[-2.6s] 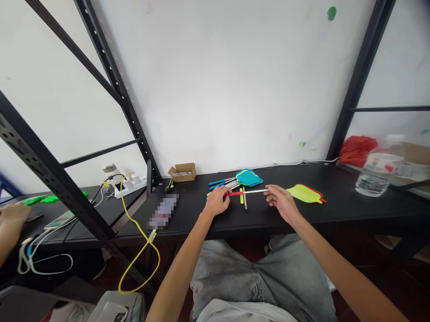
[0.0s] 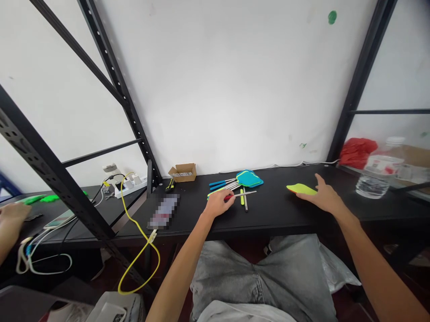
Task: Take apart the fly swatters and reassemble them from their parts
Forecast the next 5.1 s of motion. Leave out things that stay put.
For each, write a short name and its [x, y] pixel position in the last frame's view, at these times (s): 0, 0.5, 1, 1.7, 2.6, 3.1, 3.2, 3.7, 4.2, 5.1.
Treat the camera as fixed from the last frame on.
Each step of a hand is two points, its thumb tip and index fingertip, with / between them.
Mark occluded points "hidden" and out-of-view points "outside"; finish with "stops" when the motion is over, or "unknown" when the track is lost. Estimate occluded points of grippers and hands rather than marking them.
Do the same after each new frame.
red swatter head: hidden [289, 192] [295, 182] [280, 186] [273, 200] [271, 185] [270, 186] stops
yellow-green swatter head: hidden [298, 190] [288, 190] [297, 189] stops

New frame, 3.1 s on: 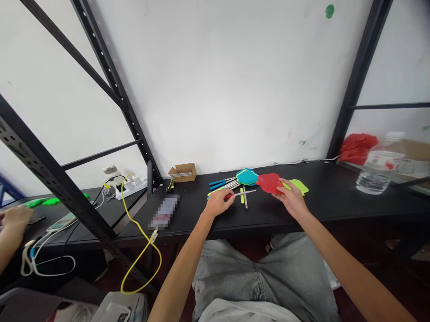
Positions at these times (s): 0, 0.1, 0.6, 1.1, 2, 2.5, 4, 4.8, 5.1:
red-handled metal swatter rod: [237, 194] [237, 194] [237, 194] [238, 193] [237, 194] [237, 195] [233, 187] [225, 185] [228, 186]
red swatter head: [270, 183] [270, 184] [270, 187] [270, 187] [268, 187] [268, 187] [258, 174] [243, 175] [248, 178]
left hand: [234, 196]/[234, 196] [234, 196]/[234, 196] [233, 196]/[234, 196] [233, 196]/[233, 196] [233, 196]/[233, 196] [233, 196]/[234, 197] [227, 193]/[231, 190] [216, 190]/[222, 188] [224, 191]/[229, 189]
right hand: [276, 187]/[279, 179] [275, 188]/[278, 179] [276, 190]/[279, 180] [276, 190]/[278, 180] [273, 190]/[276, 179] [272, 190]/[275, 179] [271, 189]/[276, 177] [267, 193]/[264, 187] [264, 195]/[260, 189]

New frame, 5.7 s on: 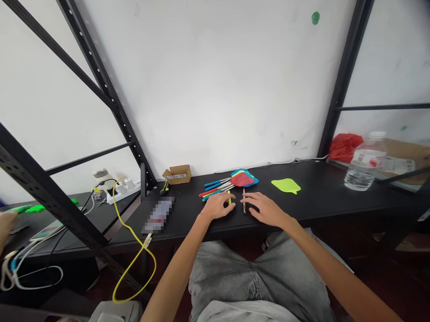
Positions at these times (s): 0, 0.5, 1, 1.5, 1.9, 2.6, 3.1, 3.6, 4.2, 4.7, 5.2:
yellow-green swatter handle grip: [230, 199] [234, 200] [235, 200] [235, 199] [235, 200] [235, 199] [236, 201] [232, 195] [215, 183] [217, 184] [231, 192]
telescopic metal rod: [244, 200] [259, 201] [263, 202] [264, 202] [265, 203] [264, 204] [264, 206] [257, 191] [209, 159] [217, 165] [248, 182]
left hand: [234, 204]/[235, 200] [226, 202]/[234, 196] [227, 202]/[235, 198] [228, 199]/[236, 196] [228, 199]/[235, 198] [229, 197]/[235, 198] [232, 203]/[236, 200] [230, 196]/[229, 201] [221, 188]/[220, 192] [222, 189]/[223, 192] [228, 197]/[228, 196]
right hand: [251, 208]/[243, 204] [250, 203]/[249, 204] [253, 200]/[253, 203] [254, 200]/[253, 202] [254, 201]/[253, 202] [253, 201]/[252, 203] [251, 204]/[250, 204] [266, 188]/[268, 178] [271, 186]/[275, 179] [270, 186]/[272, 179] [279, 191]/[286, 186]

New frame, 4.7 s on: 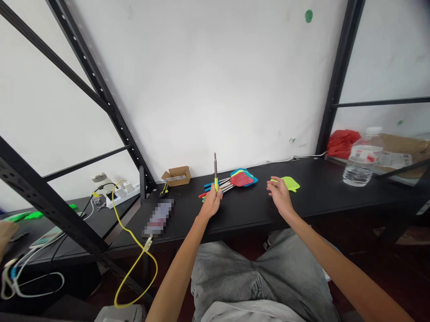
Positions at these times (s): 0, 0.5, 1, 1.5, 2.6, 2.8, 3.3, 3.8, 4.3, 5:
yellow-green swatter head: [289, 183] [277, 184] [279, 174] hidden [277, 175] [277, 175] [277, 175] [276, 174] [274, 175] [253, 165]
yellow-green swatter handle grip: [216, 185] [230, 192] [229, 191] [229, 192] [230, 193] [230, 194] [230, 194] [229, 195] [229, 196] [222, 188]
telescopic metal rod: [216, 165] [246, 182] [245, 181] [246, 181] [248, 186] [248, 186] [248, 186] [247, 188] [246, 189] [232, 179]
left hand: [221, 190]/[222, 192] [227, 198]/[228, 197] [227, 197]/[227, 197] [227, 197]/[227, 198] [228, 199]/[228, 199] [228, 199]/[228, 199] [228, 199]/[228, 200] [229, 199]/[228, 201] [230, 200]/[229, 202] [222, 191]/[222, 188]
right hand: [269, 184]/[270, 178] [278, 190]/[285, 184] [283, 184]/[285, 184] unknown

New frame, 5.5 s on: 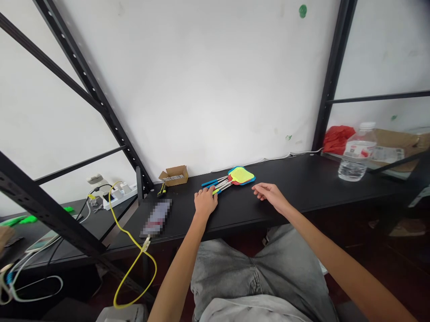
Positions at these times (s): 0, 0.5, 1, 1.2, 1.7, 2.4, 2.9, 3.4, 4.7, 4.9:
red-handled metal swatter rod: [220, 186] [220, 186] [235, 191] [240, 192] [235, 198] [208, 210] hidden hidden [199, 203] [199, 203]
red swatter head: [234, 181] [234, 181] [246, 177] [248, 175] [248, 176] [200, 182] [199, 183] [194, 183] stops
yellow-green swatter head: [241, 175] [250, 178] [259, 176] [260, 176] [264, 179] [213, 180] [229, 179] [244, 172] [252, 164] [252, 164]
yellow-green swatter handle grip: [216, 191] [219, 194] [236, 201] [240, 207] [240, 209] [218, 214] [225, 209] [245, 198] [234, 204] [233, 204]
telescopic metal rod: [226, 185] [231, 188] [244, 191] [248, 193] [249, 193] [236, 193] [227, 192] [245, 183] stops
bunch of blue and yellow fly swatters: [227, 181] [227, 181] [235, 181] [237, 183] [234, 187] [202, 192] stops
left hand: [216, 193]/[214, 187] [221, 196]/[217, 186] [239, 204]/[231, 192] [238, 195]/[233, 188] [223, 193]/[221, 188] [208, 205]/[203, 195] [221, 207]/[217, 196] [212, 204]/[213, 196] [241, 186]/[243, 196] [242, 186]/[243, 196]
right hand: [255, 186]/[252, 190] [255, 186]/[252, 190] [253, 190]/[249, 187] [250, 192]/[248, 184] [244, 198]/[244, 186] [204, 198]/[203, 189] [223, 195]/[223, 185] [242, 185]/[245, 187] [244, 172]/[244, 177] [245, 172]/[244, 177]

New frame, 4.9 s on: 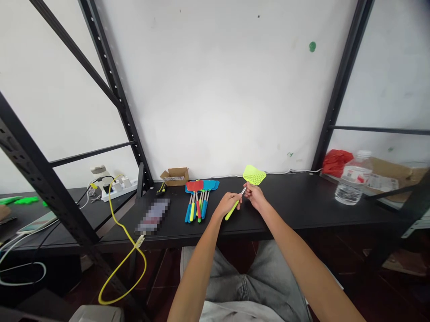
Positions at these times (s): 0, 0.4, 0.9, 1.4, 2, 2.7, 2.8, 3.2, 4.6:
yellow-green swatter head: [254, 175] [255, 177] [252, 178] [256, 178] [271, 178] [270, 176] [270, 176] [267, 178] [273, 182]
yellow-green swatter handle grip: [231, 211] [229, 212] [230, 212] [225, 208] [217, 204] [205, 199] [203, 199] [205, 200] [180, 206]
telescopic metal rod: [243, 192] [243, 193] [241, 194] [241, 192] [245, 190] [238, 187] [237, 187] [237, 189] [225, 194]
left hand: [242, 195]/[242, 205] [242, 197]/[241, 206] [241, 196]/[240, 205] [239, 195]/[237, 204] [234, 194]/[231, 204] [228, 186]/[234, 192] [227, 185]/[233, 195] [231, 188]/[231, 201] [231, 189]/[228, 202]
right hand: [246, 181]/[245, 186] [249, 180]/[245, 185] [242, 184]/[242, 188] [247, 180]/[248, 184] [261, 176]/[262, 181] [256, 177]/[253, 180] [251, 178]/[248, 181] [241, 183]/[240, 189] [235, 189]/[233, 196]

